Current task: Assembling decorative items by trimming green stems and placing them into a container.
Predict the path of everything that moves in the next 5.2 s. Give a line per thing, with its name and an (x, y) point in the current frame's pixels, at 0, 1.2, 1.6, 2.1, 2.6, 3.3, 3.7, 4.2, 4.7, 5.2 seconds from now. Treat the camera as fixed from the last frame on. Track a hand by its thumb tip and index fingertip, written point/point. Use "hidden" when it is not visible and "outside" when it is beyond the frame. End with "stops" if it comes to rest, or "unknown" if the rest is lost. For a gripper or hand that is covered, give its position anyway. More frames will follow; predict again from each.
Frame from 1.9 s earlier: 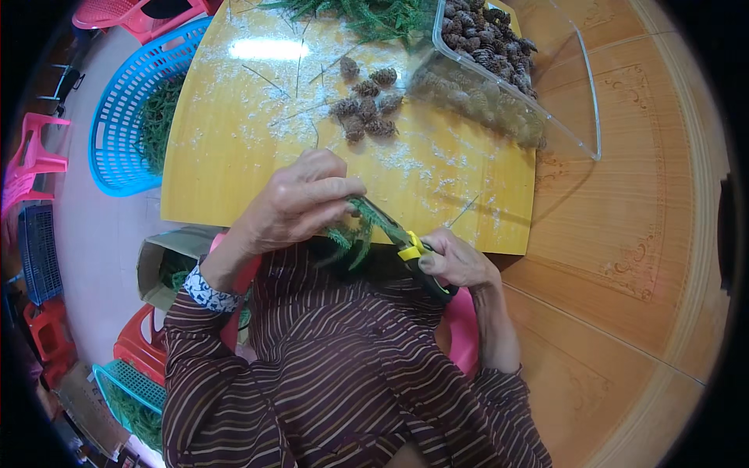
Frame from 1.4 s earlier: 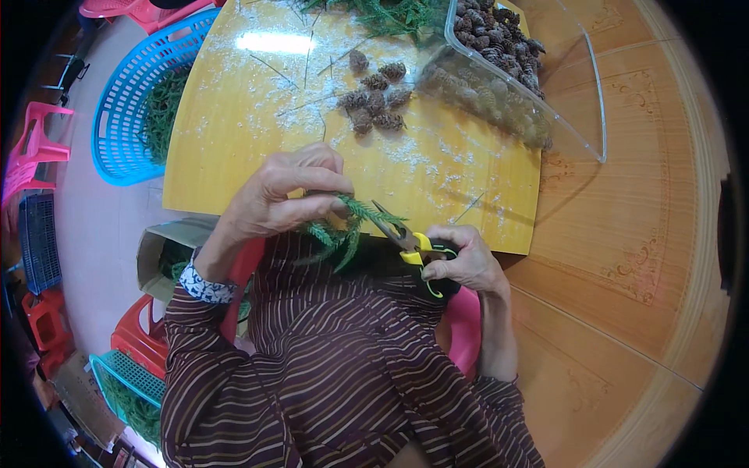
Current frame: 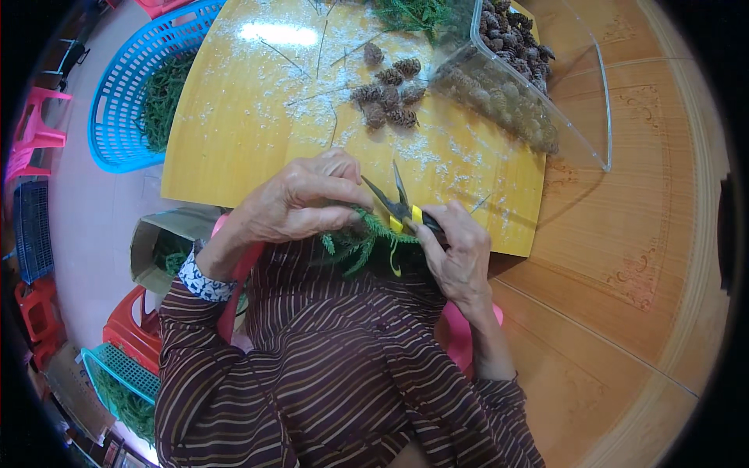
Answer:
yellow and black needle-nose pliers: (406, 218) (416, 238) (412, 230) (411, 236) (412, 245) (417, 252) (416, 254) (409, 251) (426, 203) (441, 187)
green artificial pine sprig: (363, 233) (360, 238) (357, 232) (357, 235) (358, 243) (361, 246) (354, 247) (355, 244) (340, 231) (393, 237)
left hand: (350, 222)/(364, 205) (348, 228)/(365, 210) (349, 223)/(364, 205) (349, 227)/(364, 208) (350, 232)/(363, 211) (349, 229)/(363, 213) (348, 235)/(360, 217) (355, 231)/(359, 216) (351, 208)/(355, 198) (395, 211)/(400, 204)
right hand: (418, 230)/(428, 214) (404, 256)/(423, 242) (405, 245)/(404, 226) (411, 256)/(403, 236) (411, 265)/(401, 243) (406, 286)/(416, 261) (405, 283)/(413, 267) (401, 274)/(414, 267) (420, 219)/(422, 212) (448, 189)/(469, 182)

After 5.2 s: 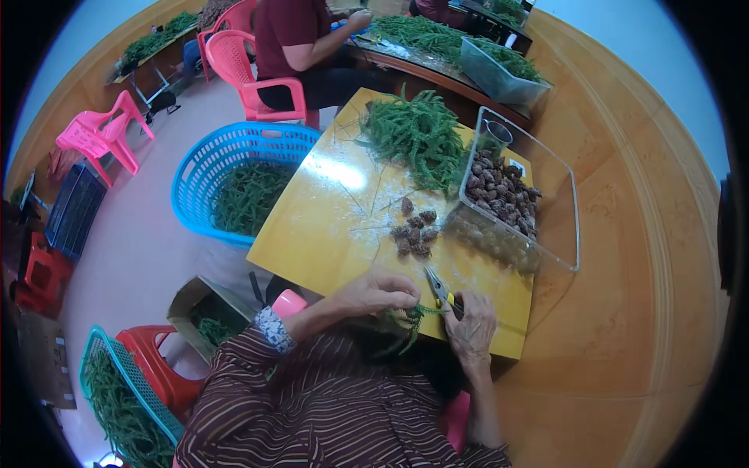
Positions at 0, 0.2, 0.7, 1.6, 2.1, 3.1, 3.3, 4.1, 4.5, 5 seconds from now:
green artificial pine sprig: (406, 323) (409, 347) (400, 347) (414, 347) (424, 346) hidden hidden hidden hidden hidden
thin wire piece: (353, 201) (353, 201) (353, 201) (353, 201) (353, 201) (353, 201) (353, 201) (353, 201) (351, 207) (370, 229)
left hand: (409, 305)/(413, 303) (418, 324)/(423, 325) (416, 318)/(418, 321) (415, 332)/(418, 334) (425, 329)/(424, 335) (343, 236)/(346, 229) (383, 240)/(385, 235) (351, 201)/(355, 196) (343, 211)/(345, 206) (361, 231)/(355, 240)
right hand: (448, 299)/(463, 295) (439, 317)/(447, 315) (427, 336)/(432, 329) (427, 339)/(425, 331) (432, 340)/(428, 337) (391, 354)/(393, 347) (399, 351)/(400, 345) (395, 338)/(393, 334) stops

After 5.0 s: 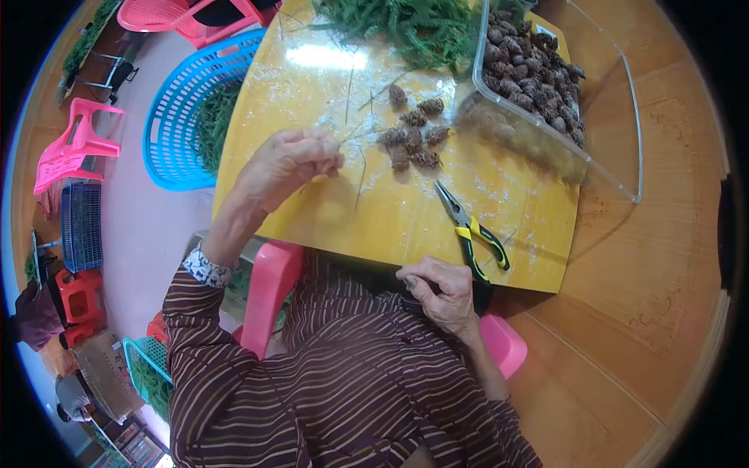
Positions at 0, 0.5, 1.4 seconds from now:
thin wire piece: (341, 143) (397, 252) (435, 247)
left hand: (329, 146)/(324, 160) (402, 243)/(400, 255) (390, 138)/(388, 126)
right hand: (408, 277)/(405, 273) (440, 241)/(423, 232) (442, 240)/(422, 236)

